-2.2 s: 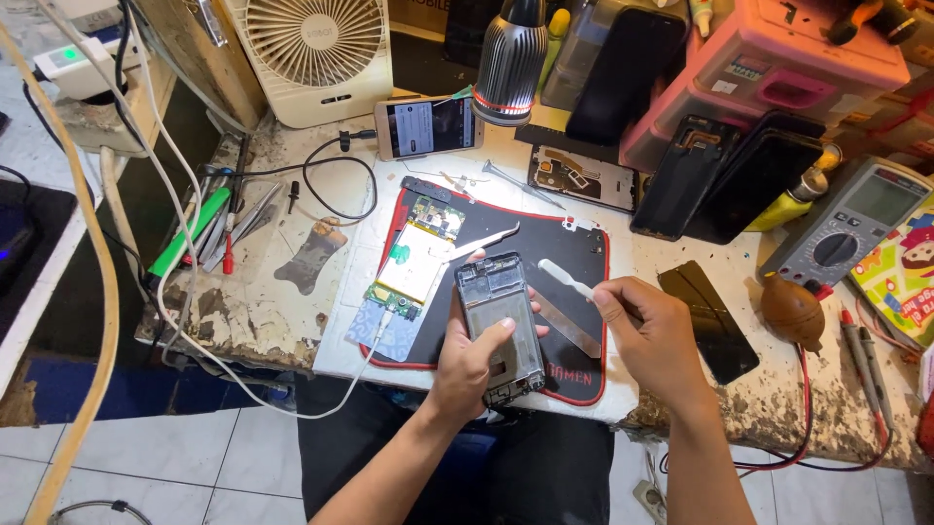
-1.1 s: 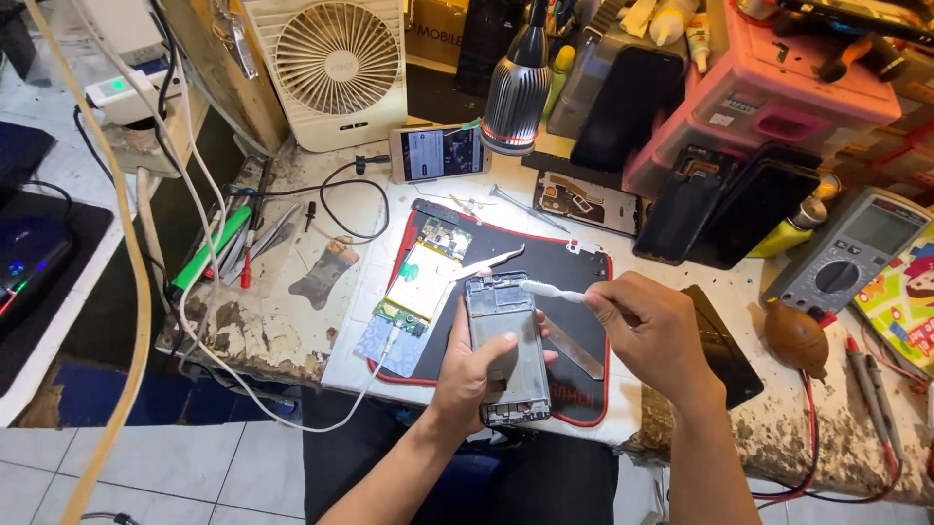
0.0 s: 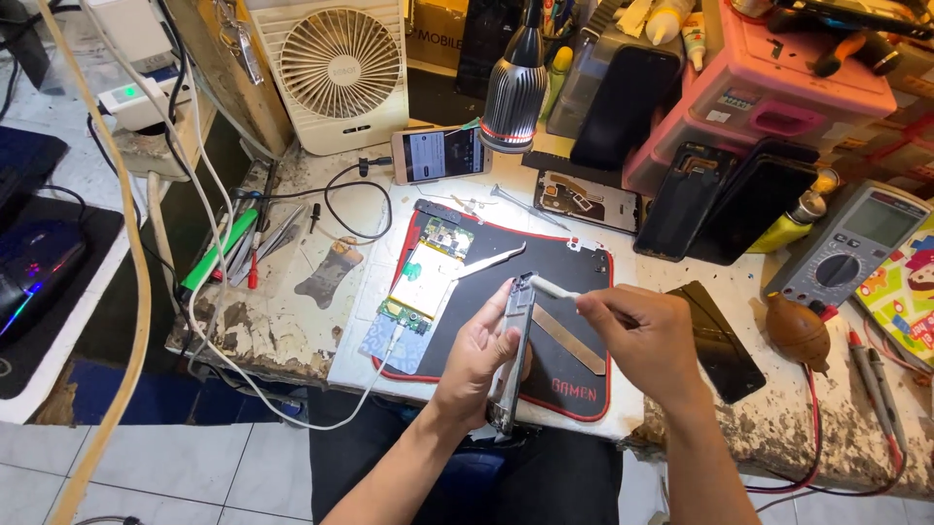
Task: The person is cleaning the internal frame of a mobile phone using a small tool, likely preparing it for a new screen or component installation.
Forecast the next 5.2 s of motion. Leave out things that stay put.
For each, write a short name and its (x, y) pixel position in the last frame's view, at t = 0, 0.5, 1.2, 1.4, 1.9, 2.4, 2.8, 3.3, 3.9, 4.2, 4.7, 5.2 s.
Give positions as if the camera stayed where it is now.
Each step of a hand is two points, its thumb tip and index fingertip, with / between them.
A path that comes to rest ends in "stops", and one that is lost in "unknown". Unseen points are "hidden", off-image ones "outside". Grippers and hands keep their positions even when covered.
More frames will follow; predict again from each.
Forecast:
gray phone internal frame: (512, 353) (517, 354) (523, 314) (507, 329) (509, 329) (511, 331) (510, 332) (503, 292) (490, 284) (483, 284) stops
white toothbrush with blue bristles: (572, 296) (574, 305) (595, 334) (825, 298) (865, 267) (840, 213) (836, 210) (655, 329) (551, 353) (572, 330) (544, 353) (549, 364)
left hand: (523, 330)/(518, 280) (527, 328)/(525, 277) (528, 302)/(538, 288) (515, 307)/(526, 294) (511, 307)/(540, 302) (514, 310)/(545, 307) (498, 305)/(535, 294) (450, 266)/(522, 252) (437, 267)/(513, 256) (432, 268)/(505, 257) stops
right hand: (577, 294)/(579, 317) (582, 309)/(597, 331) (597, 358)/(577, 341) (828, 340)/(837, 298) (888, 290)/(865, 261) (886, 252)/(831, 207) (880, 236)/(834, 209) (673, 367)/(661, 330) (569, 390)/(550, 353) (593, 363)/(572, 328) (570, 393)/(544, 351) (572, 400)/(550, 362)

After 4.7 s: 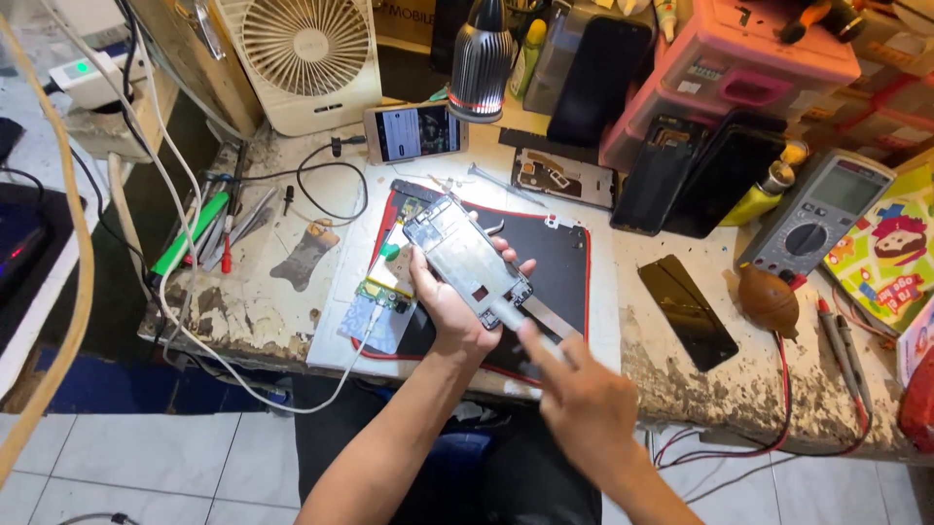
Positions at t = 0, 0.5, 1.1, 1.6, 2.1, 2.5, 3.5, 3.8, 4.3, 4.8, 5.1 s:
white toothbrush with blue bristles: (527, 330) (532, 340) (542, 329) (517, 338) (514, 327) (525, 323) (603, 280) (621, 277) (560, 313) (554, 323) (581, 290)
left hand: (413, 247)/(489, 236) (408, 249)/(485, 233) (413, 248)/(484, 229) (418, 236)/(497, 227) (408, 246)/(490, 235) (421, 243)/(503, 228) (416, 238)/(496, 230) (412, 241)/(498, 234) (426, 241)/(514, 236) (415, 251)/(496, 237) (420, 249)/(503, 242)
right hand: (553, 368)/(526, 328) (554, 375)/(533, 338) (566, 356)/(544, 327) (542, 367)/(511, 336) (536, 354)/(514, 325) (547, 361)/(523, 322) (627, 306)/(609, 275) (644, 304)/(627, 270) (591, 349)/(562, 309) (572, 346)/(555, 324) (588, 326)/(576, 301)

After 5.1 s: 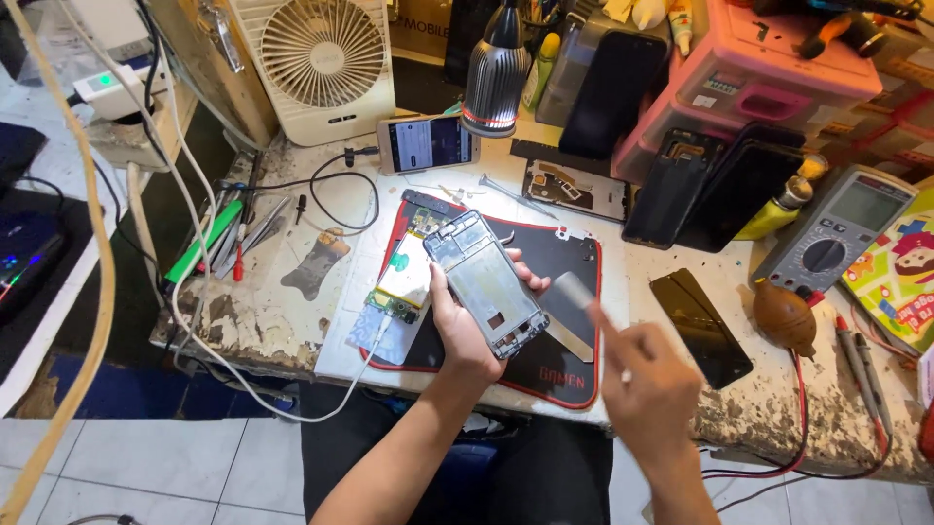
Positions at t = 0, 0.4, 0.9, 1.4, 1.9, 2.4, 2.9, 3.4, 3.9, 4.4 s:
gray phone internal frame: (486, 283) (500, 285) (506, 294) (495, 296) (545, 296) (540, 309) (520, 326) (497, 336) (505, 345) (507, 346)
white toothbrush with blue bristles: (591, 306) (531, 342) (516, 319) (539, 300) (594, 306) (590, 310) (567, 323) (564, 324) (553, 324) (552, 321)
left hand: (430, 261)/(513, 257) (447, 263)/(534, 260) (452, 272)/(541, 279) (441, 279)/(520, 276) (521, 292)/(534, 285) (506, 297)/(529, 284) (468, 287)/(519, 281) (445, 285)/(523, 295) (472, 295)/(503, 282) (473, 292)/(499, 257)
right hand: (597, 343)/(586, 317) (561, 360)/(530, 343) (539, 356)/(518, 318) (560, 329)/(538, 291) (575, 319)/(560, 326) (577, 334)/(558, 317) (561, 347)/(551, 368) (550, 347)/(535, 344) (539, 342)/(529, 341) (541, 339)/(531, 340)

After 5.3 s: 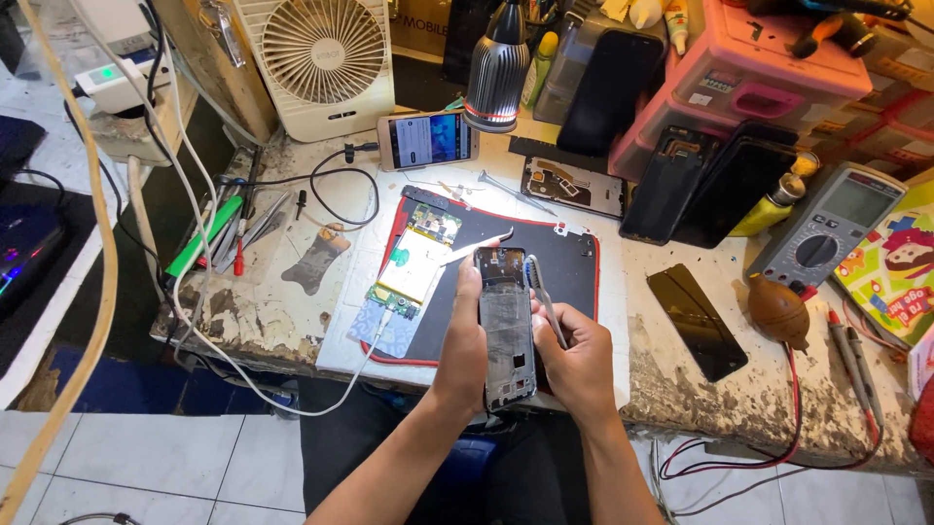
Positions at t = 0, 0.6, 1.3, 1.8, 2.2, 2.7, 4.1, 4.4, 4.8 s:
gray phone internal frame: (505, 327) (509, 332) (526, 350) (505, 325) (506, 326) (500, 327) (513, 326) (495, 316) (494, 312)
white toothbrush with blue bristles: (546, 300) (584, 286) (588, 251) (538, 255) (539, 260) (527, 265) (546, 263) (531, 267) (546, 258)
left hand: (471, 269)/(503, 243) (472, 277)/(499, 246) (499, 292)/(526, 263) (468, 273)/(492, 243) (477, 282)/(499, 250) (473, 280)/(496, 247) (492, 284)/(516, 250) (464, 267)/(490, 234) (460, 260)/(492, 236)
right hand: (538, 322)/(527, 324) (558, 305)/(552, 303) (571, 269)/(557, 277) (525, 282)/(520, 282) (525, 288)/(520, 284) (521, 293)/(515, 282) (540, 285)/(527, 288) (520, 313)/(518, 284) (527, 298)/(525, 279)

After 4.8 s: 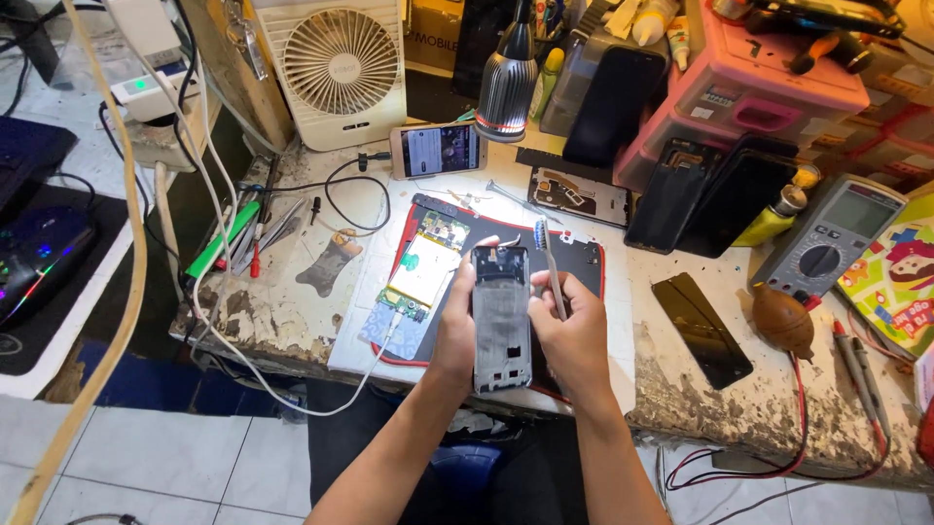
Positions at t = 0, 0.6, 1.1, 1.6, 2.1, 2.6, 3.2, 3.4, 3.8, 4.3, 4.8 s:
gray phone internal frame: (501, 318) (482, 281) (476, 282) (470, 279) (501, 297) (538, 253) (506, 207) (501, 203) (510, 210) (513, 247) (512, 255)
white toothbrush with blue bristles: (552, 265) (525, 377) (528, 374) (595, 348) (600, 325) (609, 263) (587, 193) (586, 193) (604, 200) (569, 237) (561, 209)
left hand: (468, 266)/(499, 243) (429, 242)/(491, 229) (420, 240)/(482, 227) (418, 244)/(472, 229) (448, 265)/(503, 251) (471, 257)/(540, 271) (491, 225)/(513, 193) (492, 221)/(517, 192) (501, 227)/(498, 180) (517, 254)/(517, 238) (520, 255)/(521, 245)
right hand: (533, 304)/(531, 286) (523, 374)/(520, 328) (531, 369)/(521, 336) (589, 347)/(584, 317) (560, 339)/(550, 328) (576, 259)/(566, 260) (543, 201)/(539, 205) (540, 199)/(538, 203) (554, 200)/(552, 203) (539, 232)/(530, 228) (551, 220)/(537, 231)

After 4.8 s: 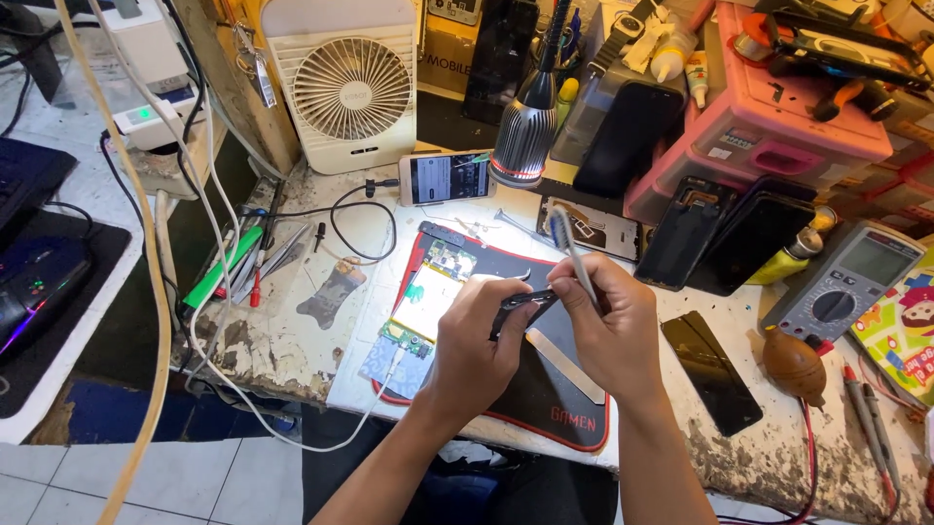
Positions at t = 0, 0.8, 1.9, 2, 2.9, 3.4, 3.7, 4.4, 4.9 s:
gray phone internal frame: (522, 302) (530, 315) (543, 316) (542, 319) (540, 311) (539, 312) (532, 306) (529, 309) (535, 300)
white toothbrush with blue bristles: (575, 258) (824, 334) (770, 284) (662, 319) (619, 306) (601, 309) (604, 303) (617, 302) (613, 327)
left hand: (530, 302)/(531, 291) (537, 317)/(530, 303) (552, 325)/(552, 302) (548, 323)/(553, 302) (546, 318)/(548, 298) (545, 319)/(544, 296) (541, 311)/(538, 289) (539, 315)/(534, 291) (543, 307)/(537, 288)
right hand: (564, 269)/(549, 279) (811, 353)/(823, 396) (789, 322)/(774, 277) (687, 363)/(675, 316) (631, 343)/(628, 303) (615, 344)/(606, 303) (616, 343)/(615, 305) (630, 340)/(627, 297) (620, 368)/(629, 330)

